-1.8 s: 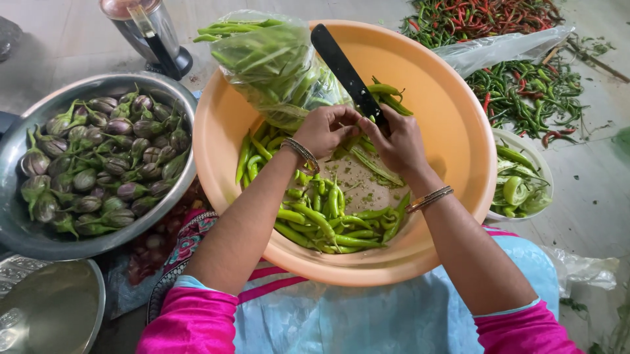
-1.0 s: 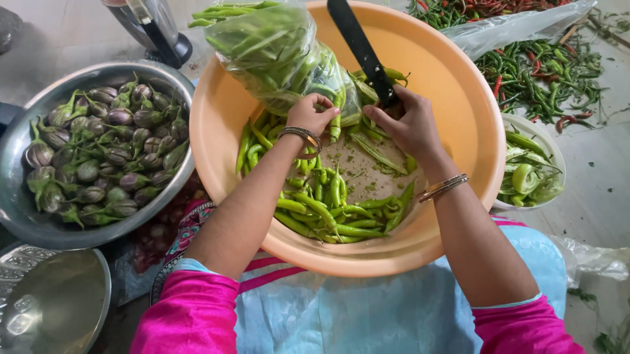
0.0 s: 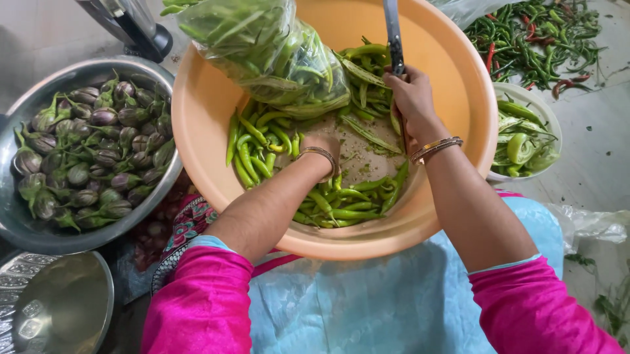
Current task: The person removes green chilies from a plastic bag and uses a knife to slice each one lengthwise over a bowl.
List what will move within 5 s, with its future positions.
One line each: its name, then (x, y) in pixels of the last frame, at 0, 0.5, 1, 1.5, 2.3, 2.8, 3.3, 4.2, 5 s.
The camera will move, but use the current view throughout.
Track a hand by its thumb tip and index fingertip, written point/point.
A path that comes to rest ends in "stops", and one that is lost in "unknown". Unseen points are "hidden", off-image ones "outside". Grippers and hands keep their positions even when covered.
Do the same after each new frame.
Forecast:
knife with dark blade and wooden handle: (396, 54) (357, 91) (387, 83) (384, 78) (380, 75) (333, 85) (334, 89) (345, 69) (347, 71)
long green chili with stem: hidden hidden hidden hidden (315, 191) (306, 89) (327, 102) (304, 78) (314, 86)
left hand: (342, 176)/(326, 158) (355, 149)/(350, 146) (329, 162)/(331, 147) (318, 162)/(324, 154) (330, 193)/(328, 176) (302, 63)/(316, 73) (333, 82)/(336, 88) (284, 56)/(295, 68) (299, 58)/(301, 77)
right hand: (387, 74)/(386, 72) (353, 113)/(367, 117) (392, 115)/(407, 105) (381, 107)/(401, 105) (375, 101)/(404, 63) (370, 120)/(336, 78) (362, 123)/(330, 97) (346, 107)/(366, 84) (346, 106)/(369, 99)

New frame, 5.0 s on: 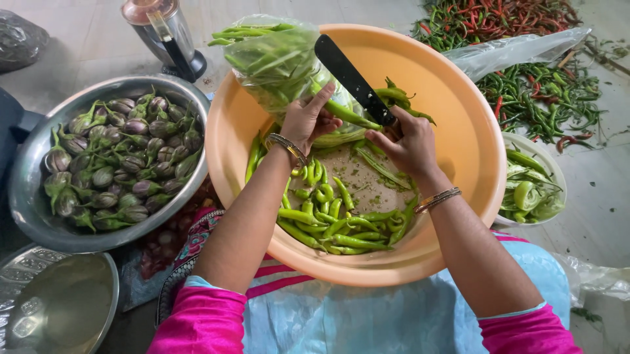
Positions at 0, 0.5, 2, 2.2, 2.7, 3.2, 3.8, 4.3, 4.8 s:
knife with dark blade and wooden handle: (371, 101) (387, 89) (393, 82) (391, 83) (389, 86) (384, 91) (407, 88) (430, 107) (396, 123)
long green chili with stem: (340, 111) (368, 109) (381, 111) (384, 110) (380, 110) (376, 113) (345, 118) (343, 124) (349, 123)
left hand: (330, 86)/(328, 102) (353, 101)/(363, 104) (371, 118)/(374, 109) (369, 119)/(373, 108) (371, 115)/(375, 107) (372, 119)/(371, 106) (349, 121)/(345, 113) (346, 127)/(343, 118) (354, 126)/(350, 118)
right hand: (367, 132)/(389, 127) (381, 119)/(388, 122) (387, 115)/(392, 127) (387, 116)/(393, 130) (389, 109)/(392, 131) (390, 111)/(395, 136) (409, 102)/(419, 136) (410, 125)/(413, 123) (387, 144)/(390, 141)

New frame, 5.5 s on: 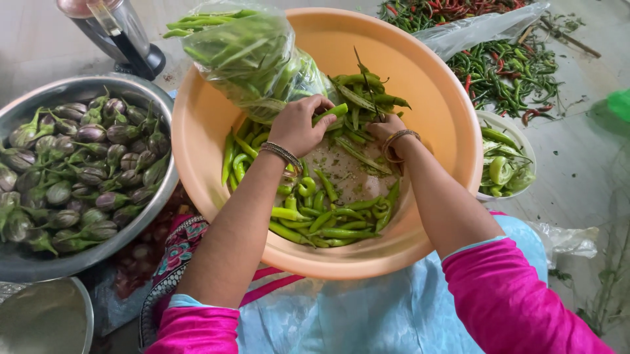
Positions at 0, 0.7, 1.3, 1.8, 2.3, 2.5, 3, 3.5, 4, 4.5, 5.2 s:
knife with dark blade and wooden handle: (373, 101) (612, 151) (377, 95) (348, 114) (357, 117) (393, 91) (621, 145) (343, 87) (334, 94) (337, 88) (321, 95)
long green chili with stem: (331, 114) (322, 114) (316, 127) (329, 127) (328, 125) (325, 118) (322, 114) (316, 111) (309, 98) (312, 96) (317, 95)
left hand: (334, 117)/(330, 109) (325, 119)/(322, 110) (320, 131)/(315, 121) (333, 133)/(328, 122) (330, 131)/(328, 117) (324, 120)/(325, 114) (321, 108)/(326, 103) (311, 120)/(311, 110) (311, 106)/(308, 97) (310, 105)/(311, 94) (314, 103)/(315, 97)
right hand: (366, 125)/(370, 126) (592, 131)/(593, 130) (369, 125)/(373, 119) (361, 142)/(365, 138) (374, 141)/(376, 136) (400, 117)/(406, 107) (596, 175)/outside (357, 99)/(357, 111) (345, 116)/(343, 89) (348, 114)/(346, 74) (338, 122)/(333, 84)

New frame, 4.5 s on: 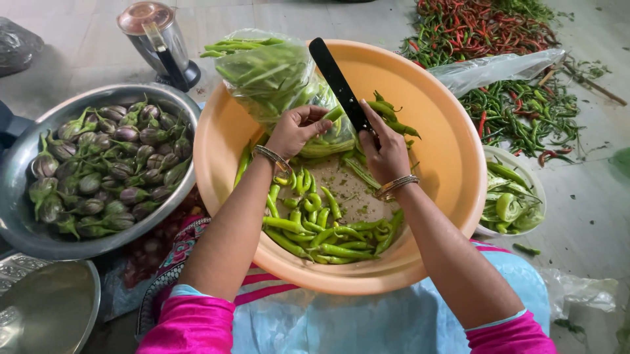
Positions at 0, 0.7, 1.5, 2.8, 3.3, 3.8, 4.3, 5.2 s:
knife with dark blade and wooden handle: (354, 111) (340, 116) (343, 115) (350, 111) (355, 110) (364, 108) (361, 109) (365, 107)
long green chili with stem: (332, 116) (336, 116) (348, 113) (366, 111) (368, 108) (375, 107) (373, 100) (381, 113)
left hand: (329, 124)/(331, 114) (332, 123)/(335, 118) (332, 120)/(335, 122) (334, 114)/(338, 116) (341, 117)/(343, 119) (346, 111)/(348, 113) (345, 106)/(348, 111) (357, 113)/(357, 117)
right hand: (362, 134)/(363, 100) (352, 140)/(350, 107) (356, 141)/(356, 118) (359, 137)/(366, 120) (361, 137)/(366, 119) (366, 132)/(368, 117) (365, 135)/(369, 118) (367, 130)/(366, 124)

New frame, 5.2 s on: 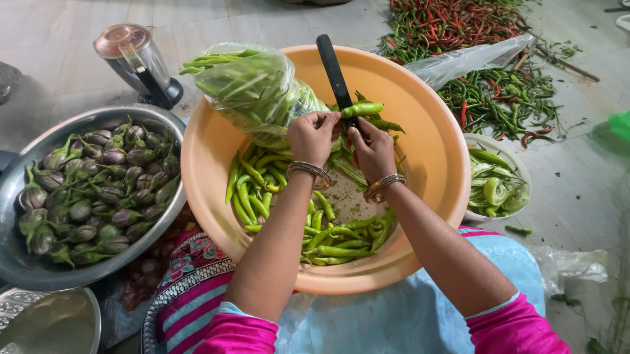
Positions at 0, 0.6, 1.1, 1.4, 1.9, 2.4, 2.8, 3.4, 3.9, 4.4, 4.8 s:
knife with dark blade and wooden handle: (345, 105) (343, 107) (344, 107) (348, 104) (343, 109) (342, 111) (340, 111) (338, 113) (338, 117) (343, 131) (346, 134)
long green chili with stem: (361, 110) (360, 113) (361, 113) (363, 111) (361, 116) (358, 118) (357, 119) (355, 122) (343, 134) (330, 145) (327, 154)
left hand: (338, 112)/(338, 116) (336, 109)/(337, 114) (339, 112)/(341, 116) (334, 112)/(339, 112) (333, 111)/(338, 114) (333, 113)/(337, 115) (332, 114)/(336, 116) (332, 115)/(336, 119) (330, 114)/(331, 136) (330, 120)/(332, 128) (342, 132)/(349, 137)
right hand: (349, 128)/(348, 122) (349, 132)/(349, 119) (349, 132)/(349, 121) (351, 128)/(351, 121) (348, 133)/(356, 119) (346, 134)/(347, 122) (345, 135)/(346, 124) (344, 137)/(349, 124) (348, 131)/(341, 144) (351, 118)/(350, 157) (354, 122)/(357, 161)

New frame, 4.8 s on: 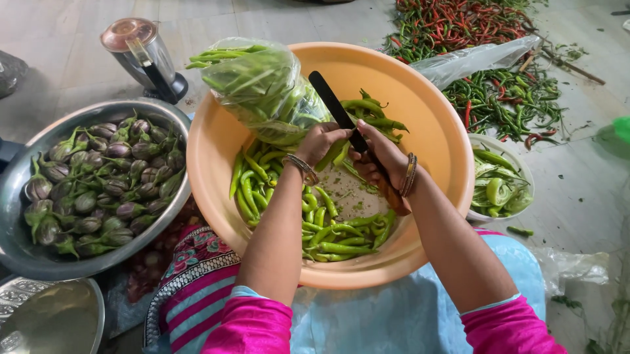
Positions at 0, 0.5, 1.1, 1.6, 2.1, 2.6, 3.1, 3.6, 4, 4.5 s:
knife with dark blade and wooden handle: (352, 133) (355, 132) (357, 131) (357, 131) (358, 133) (409, 106) (423, 105) (396, 96) (368, 115) (354, 133)
long green chili with stem: (333, 152) (334, 155) (335, 155) (336, 154) (336, 156) (329, 159) (367, 168) (376, 162) (376, 162) hidden
left hand: (349, 131)/(354, 135) (351, 132)/(350, 140) (351, 133)/(353, 136) (349, 134)/(351, 137) (348, 135)/(351, 136) (342, 136)/(343, 135) (351, 149)/(345, 154) (340, 163)/(333, 161) (312, 198)/(311, 187) (306, 197)/(304, 181)
right hand: (360, 121)/(363, 159) (363, 121)/(368, 158) (368, 117)/(368, 158) (364, 124)/(367, 158) (365, 123)/(369, 159) (420, 101)/(403, 136) (424, 98)/(411, 134) (397, 106)/(397, 130) (385, 146)/(388, 120) (375, 149)/(363, 129)

